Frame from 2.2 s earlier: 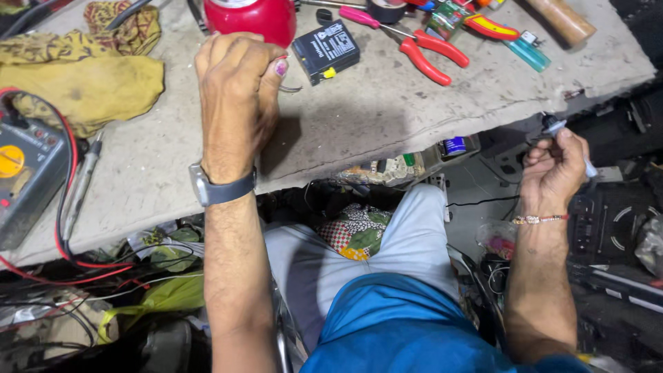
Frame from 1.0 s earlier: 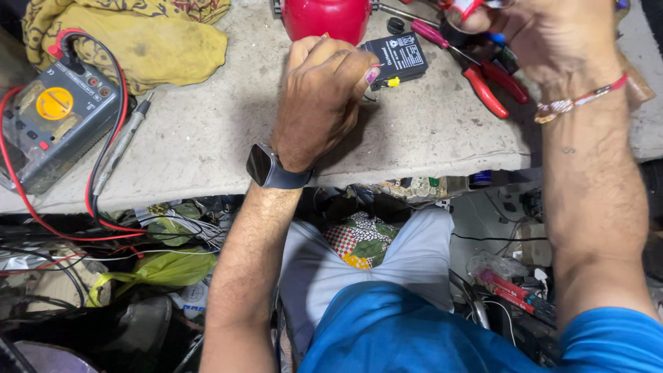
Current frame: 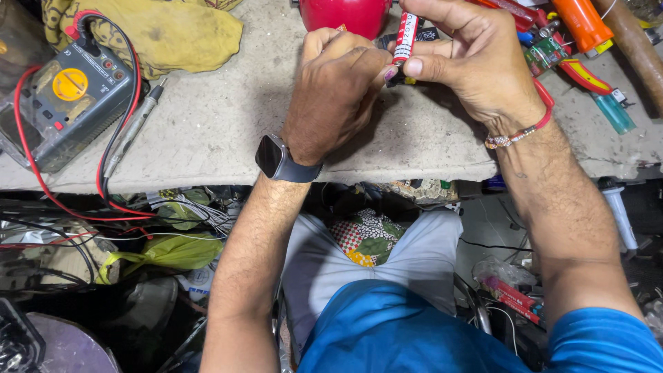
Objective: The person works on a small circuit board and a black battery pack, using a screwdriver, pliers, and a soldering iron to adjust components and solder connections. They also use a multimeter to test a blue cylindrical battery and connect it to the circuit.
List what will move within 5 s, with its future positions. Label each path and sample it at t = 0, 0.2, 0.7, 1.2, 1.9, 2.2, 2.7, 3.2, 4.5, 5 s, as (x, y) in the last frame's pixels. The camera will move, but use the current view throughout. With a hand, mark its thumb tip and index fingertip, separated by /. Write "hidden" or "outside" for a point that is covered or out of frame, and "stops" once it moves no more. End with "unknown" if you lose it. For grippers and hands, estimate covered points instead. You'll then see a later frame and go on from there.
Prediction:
red cylindrical battery: (405, 38) (408, 36) (417, 47) (402, 81) (407, 91) (407, 92) (409, 97) (441, 83) (422, 56) (420, 53)
small circuit board with wires: (341, 29) (341, 32) (338, 30) (337, 28) (337, 37) (337, 37) hidden hidden (342, 58) (338, 56)
left hand: (390, 72)/(384, 64) (381, 77)/(394, 52) (379, 57)/(374, 47) (381, 55)/(376, 47) (368, 81)/(394, 56) (368, 87)/(396, 60) (366, 75)/(385, 57) unknown
right hand: (409, 64)/(409, 5) (409, 60)/(413, 11) (420, 59)/(425, 7) (401, 76)/(399, 45) (409, 87)/(407, 59) (410, 89)/(405, 56) (413, 91)/(411, 64) (448, 69)/(448, 46) (441, 30)/(445, 28) (437, 30)/(436, 14)

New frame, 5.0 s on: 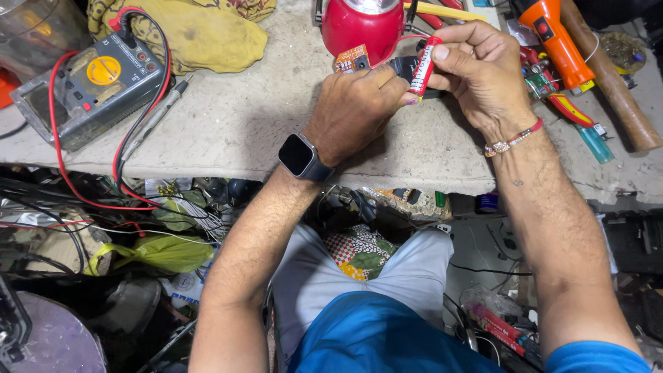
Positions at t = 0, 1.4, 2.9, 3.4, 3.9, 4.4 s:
red cylindrical battery: (424, 66) (417, 73) (408, 115) (424, 110) (463, 97) hidden
black rectangular battery pack: (406, 72) (406, 72) (406, 72) (406, 72) (406, 72) (410, 98)
small circuit board with wires: (351, 61) (347, 60) (364, 61) (368, 68) (366, 68) (363, 74)
left hand: (416, 103)/(396, 95) (413, 106)/(392, 98) (414, 142)/(423, 45) (416, 153)/(416, 46) (364, 101)/(395, 76) (382, 108)/(392, 97)
right hand: (439, 48)/(439, 35) (431, 55)/(431, 44) (413, 101)/(409, 89) (431, 94)/(431, 74) (463, 101)/(462, 88) (420, 124)/(424, 113)

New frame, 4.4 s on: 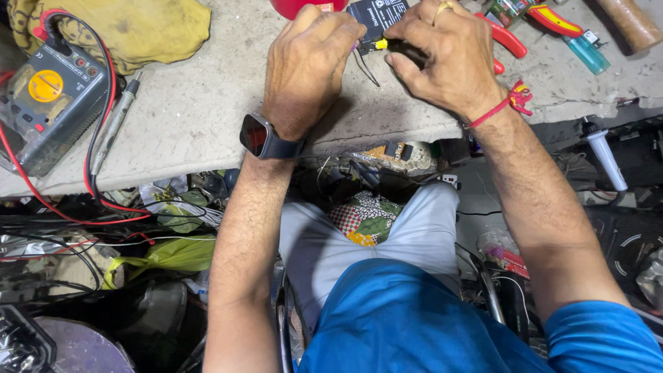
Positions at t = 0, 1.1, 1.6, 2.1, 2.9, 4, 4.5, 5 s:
soldering iron with pale blue handle: (605, 155) (605, 155) (605, 155) (605, 155) outside (599, 64) (592, 60) (595, 68)
black rectangular battery pack: (378, 21) hidden (406, 58) (409, 44) (409, 44) (408, 56) stops
small yellow plastic cap: (381, 45) (381, 45) (405, 39) (406, 33) (405, 30) (412, 31) stops
small circuit board with wires: (324, 8) hidden hidden hidden (308, 24) stops
left hand: (352, 42)/(360, 27) (359, 43)/(363, 30) (362, 44)/(365, 30) (347, 36)/(362, 5) (403, 41)/(405, 28) (406, 40)/(421, 21) (407, 41)/(417, 24) (406, 37)/(415, 24)

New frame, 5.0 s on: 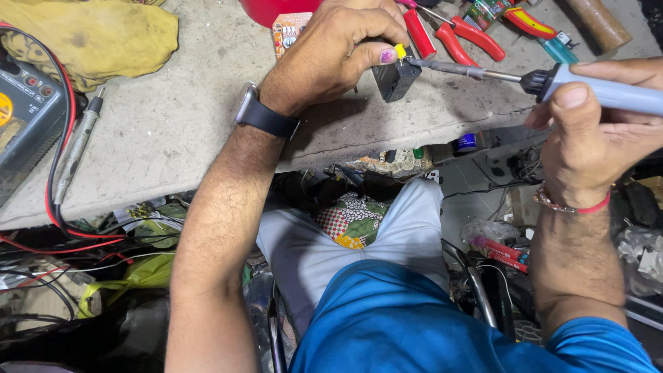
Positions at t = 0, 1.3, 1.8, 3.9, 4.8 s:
soldering iron with pale blue handle: (580, 87) (643, 84) (654, 190) hidden (627, 197)
black rectangular battery pack: (396, 76) (390, 63) stops
small yellow plastic cap: (400, 51) (387, 24) (322, 44) (215, 89) (202, 85)
left hand: (394, 56)/(402, 43) (364, 34)/(370, 21) (318, 81)/(316, 69) (209, 103)/(192, 84) (443, 160)/(450, 129)
right hand: (577, 98)/(589, 83) outside/(662, 146) outside/(645, 186) unknown

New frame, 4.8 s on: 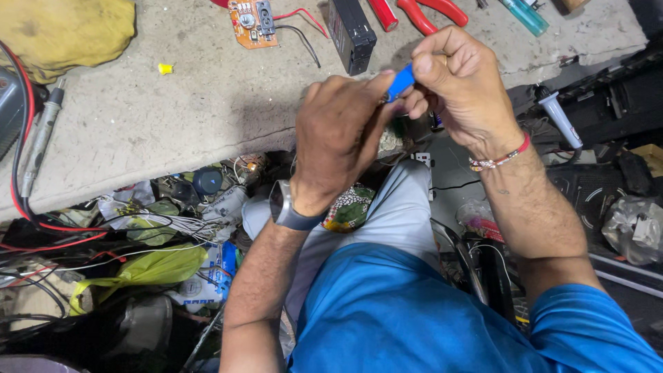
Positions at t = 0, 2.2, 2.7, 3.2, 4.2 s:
blue cylindrical battery: (401, 82) (271, 84) stops
grey multimeter with yellow dial: (10, 109) hidden hidden hidden outside
left hand: (391, 105)/(389, 69) outside outside (50, 99)/outside outside

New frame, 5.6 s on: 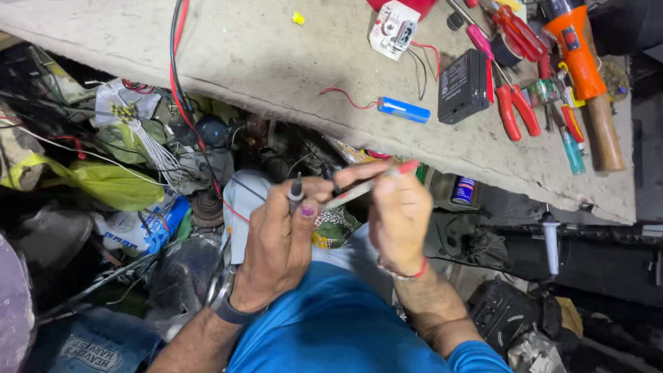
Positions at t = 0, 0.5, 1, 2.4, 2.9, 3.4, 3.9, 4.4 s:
blue cylindrical battery: (404, 110) (404, 110) (404, 110) (380, 103) (384, 108) (410, 106) (415, 99) (384, 84)
grey test probe with black tip: (295, 196) (348, 140) (337, 188) (345, 136) (342, 143) (330, 135) (359, 200) (330, 109)
grey test probe with red tip: (371, 184) (461, 159) (490, 200) (457, 160) (409, 125) (428, 118) (436, 115) (383, 124)
left hand: (311, 196)/(310, 181) (347, 147)/(362, 103) (370, 173)/(367, 108) (343, 121)/(351, 99) (350, 126)/(351, 107) (362, 122)/(358, 99) (394, 179)/(388, 150) (375, 106)/(377, 86)
right hand: (387, 179)/(362, 168) (459, 166)/(466, 142) (502, 203)/(488, 169) (454, 138)/(451, 132) (389, 116)/(395, 99) (406, 117)/(415, 100) (403, 117)/(426, 100) (372, 107)/(386, 86)

